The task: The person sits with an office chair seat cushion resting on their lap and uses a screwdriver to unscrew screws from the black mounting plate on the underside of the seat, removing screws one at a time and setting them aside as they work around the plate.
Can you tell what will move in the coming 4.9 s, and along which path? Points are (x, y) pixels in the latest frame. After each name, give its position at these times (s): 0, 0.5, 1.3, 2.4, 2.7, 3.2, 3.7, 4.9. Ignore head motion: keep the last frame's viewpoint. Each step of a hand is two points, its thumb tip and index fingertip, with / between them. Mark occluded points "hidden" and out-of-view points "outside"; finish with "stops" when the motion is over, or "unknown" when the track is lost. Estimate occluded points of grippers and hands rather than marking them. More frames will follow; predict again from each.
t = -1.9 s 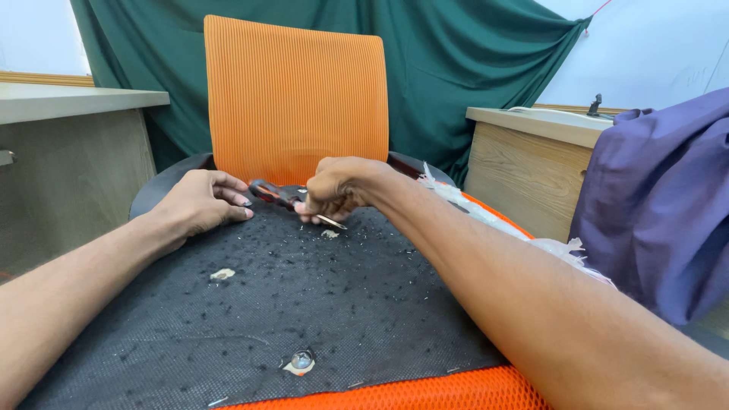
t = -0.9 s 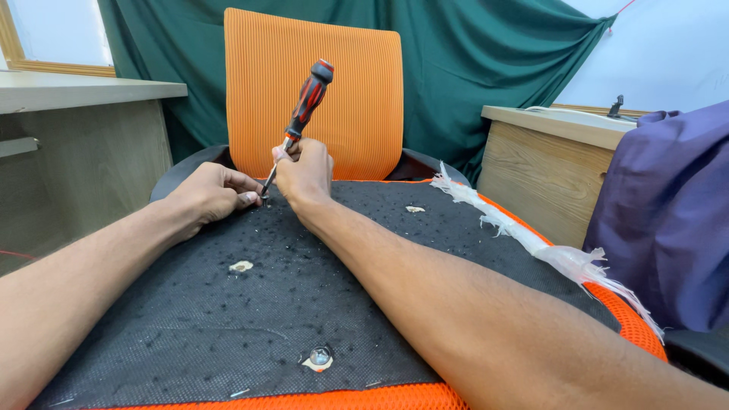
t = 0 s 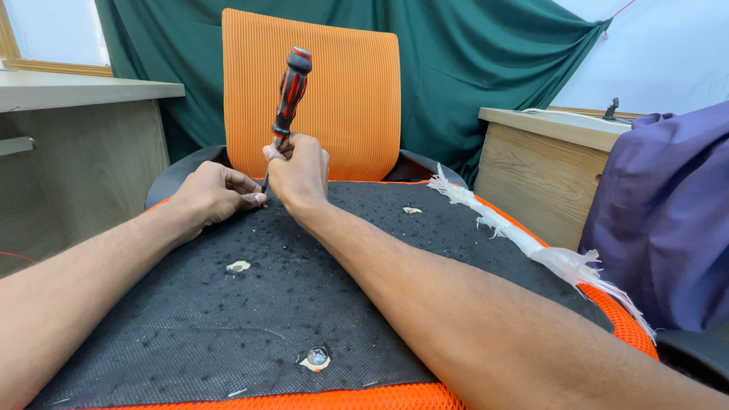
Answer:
red and black screwdriver: (282, 125) (272, 125) (267, 123) (277, 124) (267, 123) (285, 130) (273, 128) (266, 124)
right hand: (266, 149)/(276, 157) (255, 149)/(272, 156) (252, 158)/(267, 157) (262, 159)/(266, 159) (256, 160)/(265, 162) (262, 169)/(272, 173) (258, 167)/(266, 168) (257, 162)/(263, 163)

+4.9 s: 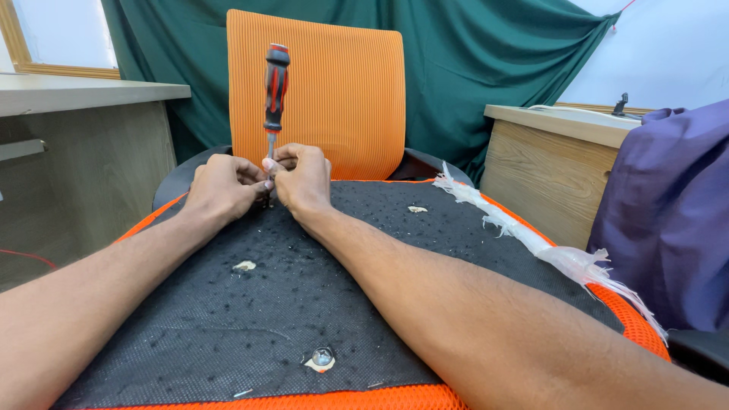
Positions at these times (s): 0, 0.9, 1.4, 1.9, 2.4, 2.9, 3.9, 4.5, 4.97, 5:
red and black screwdriver: (273, 123) (266, 124) (269, 124) (281, 125) (282, 126) (268, 124) (275, 126) (289, 127) (299, 133) (300, 133)
right hand: (265, 161)/(270, 161) (258, 157)/(269, 156) (261, 152)/(262, 155) (272, 153)/(269, 152) (265, 157)/(275, 160) (262, 156)/(263, 154) (270, 155)/(268, 153) (274, 156)/(280, 158) (280, 158)/(285, 161) (279, 158)/(286, 162)

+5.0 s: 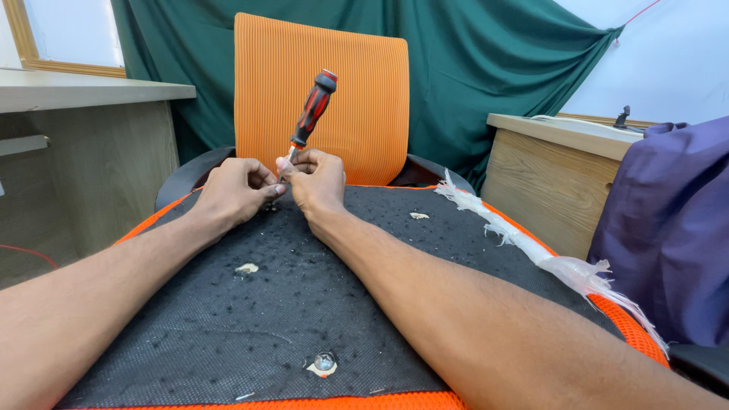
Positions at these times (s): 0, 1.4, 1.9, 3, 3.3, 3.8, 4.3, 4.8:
red and black screwdriver: (301, 136) (276, 131) (294, 134) (285, 132) (288, 135) (284, 133) (296, 136) (284, 133)
right hand: (279, 160)/(286, 164) (272, 163)/(266, 156) (273, 163)/(285, 166) (273, 162)/(276, 162) (269, 162)/(281, 165) (275, 160)/(276, 164) (278, 158)/(284, 163) (270, 157)/(277, 162)

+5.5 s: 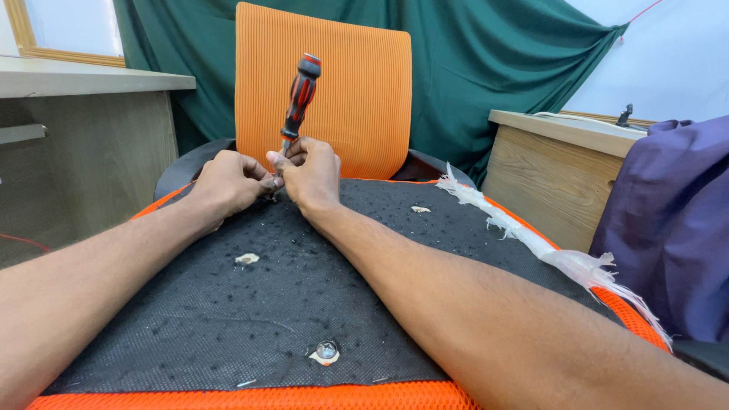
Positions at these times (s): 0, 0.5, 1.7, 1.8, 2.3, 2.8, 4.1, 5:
red and black screwdriver: (292, 128) (281, 124) (282, 128) (276, 126) (296, 130) (281, 127) stops
right hand: (270, 154)/(281, 159) (274, 157)/(278, 155) (267, 151)/(270, 154) (269, 152)/(267, 153) (271, 157)/(289, 162) (274, 160)/(278, 156) (267, 157)/(281, 159) (265, 132)/(285, 131)

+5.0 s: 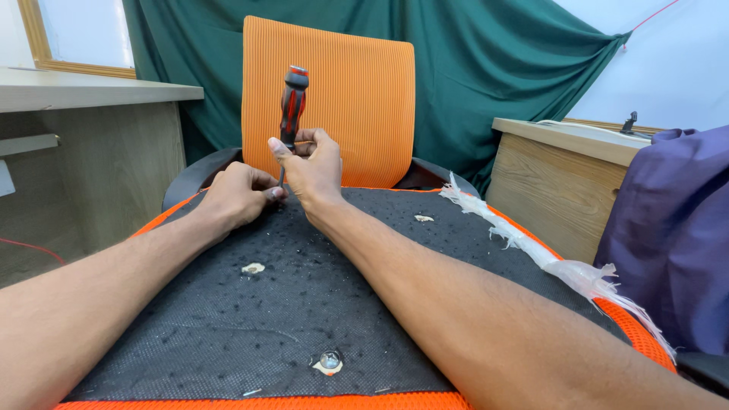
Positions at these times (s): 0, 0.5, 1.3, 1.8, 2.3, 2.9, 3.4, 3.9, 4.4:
red and black screwdriver: (288, 133) (294, 137) (288, 133) (325, 131) (371, 148) (396, 160) (454, 168) (474, 168) (513, 213)
left hand: (280, 192)/(281, 192) (286, 186)/(282, 182) (284, 187)/(283, 192) (277, 172)/(279, 180) (232, 168)/(243, 177) (251, 181)/(259, 194) (333, 236)/(317, 211) (341, 255)/(340, 226) (229, 231)/(182, 202)
right hand: (272, 142)/(292, 140) (278, 141)/(295, 143) (280, 138)/(283, 139) (306, 126)/(314, 140) (351, 154)/(369, 133) (373, 163)/(386, 167) (435, 172)/(453, 179) (456, 168)/(462, 171) (494, 185)/(496, 212)

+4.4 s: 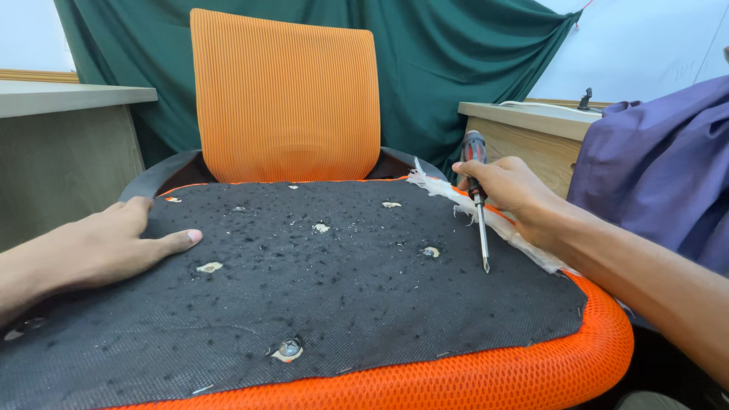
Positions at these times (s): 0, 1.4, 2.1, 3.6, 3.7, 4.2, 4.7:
red and black screwdriver: (477, 194) (461, 149) (452, 153) (441, 145) (442, 148) (430, 144) (427, 144)
left hand: (194, 238)/(141, 213) (227, 207)/(224, 200) (404, 232)/(409, 217) (416, 217)/(406, 213) (414, 219)/(405, 213) (413, 223)/(405, 214) (418, 211)/(412, 203)
right hand: (457, 168)/(461, 194) (466, 113)/(452, 134) (429, 159)/(439, 156) (419, 137)/(424, 146) (433, 126)/(440, 139) (418, 145)/(425, 139) (428, 143)/(419, 129)

